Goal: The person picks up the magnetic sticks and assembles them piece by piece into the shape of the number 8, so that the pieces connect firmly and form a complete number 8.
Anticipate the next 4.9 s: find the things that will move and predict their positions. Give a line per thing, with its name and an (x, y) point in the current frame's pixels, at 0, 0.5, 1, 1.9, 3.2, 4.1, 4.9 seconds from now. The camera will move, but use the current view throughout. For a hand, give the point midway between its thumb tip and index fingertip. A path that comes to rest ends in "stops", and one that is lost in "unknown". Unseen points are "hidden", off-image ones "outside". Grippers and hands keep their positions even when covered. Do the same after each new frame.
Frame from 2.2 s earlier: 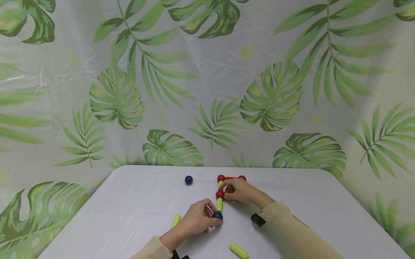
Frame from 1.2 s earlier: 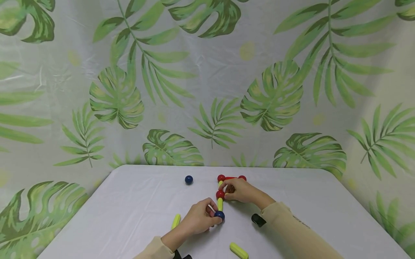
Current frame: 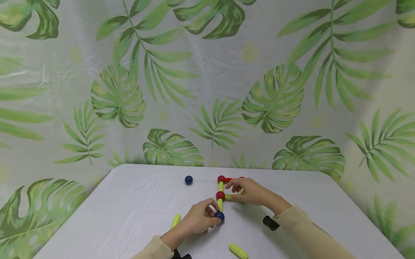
yellow-green magnetic stick: (238, 251) (238, 251) (238, 251) (238, 252) (239, 227) (235, 219) (233, 219)
right hand: (230, 193) (238, 211) (245, 238) (242, 251) (242, 227) (238, 219) (236, 219)

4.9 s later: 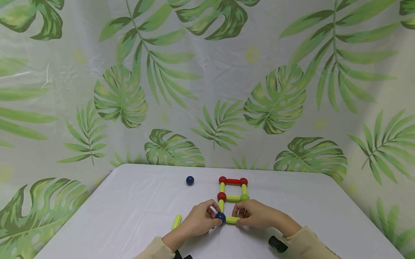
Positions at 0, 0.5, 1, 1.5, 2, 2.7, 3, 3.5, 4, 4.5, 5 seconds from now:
dark blue magnetic ball: (190, 181) (190, 181) (190, 181) (190, 181) (190, 181) (190, 181) (190, 181) (191, 181) (197, 179) (208, 176) (217, 178)
right hand: (237, 220) (238, 220) (237, 217) (230, 193) (215, 177) (197, 175) (194, 176) (192, 180) (198, 179) (208, 175) (218, 177)

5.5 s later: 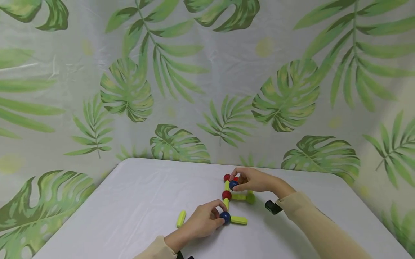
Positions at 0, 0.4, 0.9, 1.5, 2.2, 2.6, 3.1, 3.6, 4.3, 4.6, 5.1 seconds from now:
dark blue magnetic ball: (233, 186) (242, 194) (249, 210) (254, 220) stops
left hand: (228, 215) (229, 215) (228, 215) (228, 215) (229, 215) (229, 215) (227, 214) (204, 205) (185, 213) (187, 216) (188, 218)
right hand: (234, 184) (243, 194) (249, 209) (254, 218) (253, 219) (254, 220) (254, 217) (256, 200) (254, 196) stops

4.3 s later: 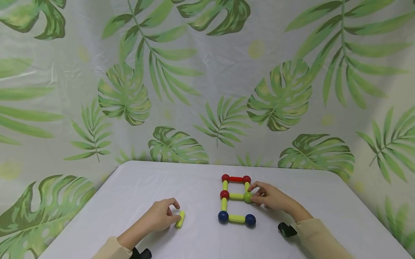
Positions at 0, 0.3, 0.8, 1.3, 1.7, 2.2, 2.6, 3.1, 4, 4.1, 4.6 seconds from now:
yellow-green magnetic stick: (180, 219) (181, 219) (183, 220) (192, 215) (212, 207) (234, 203) (245, 201) (249, 205) stops
left hand: (184, 213) (185, 216) (186, 218) (196, 212) (215, 207) (236, 202) (246, 202) (250, 206) (250, 207) (250, 207) (248, 203)

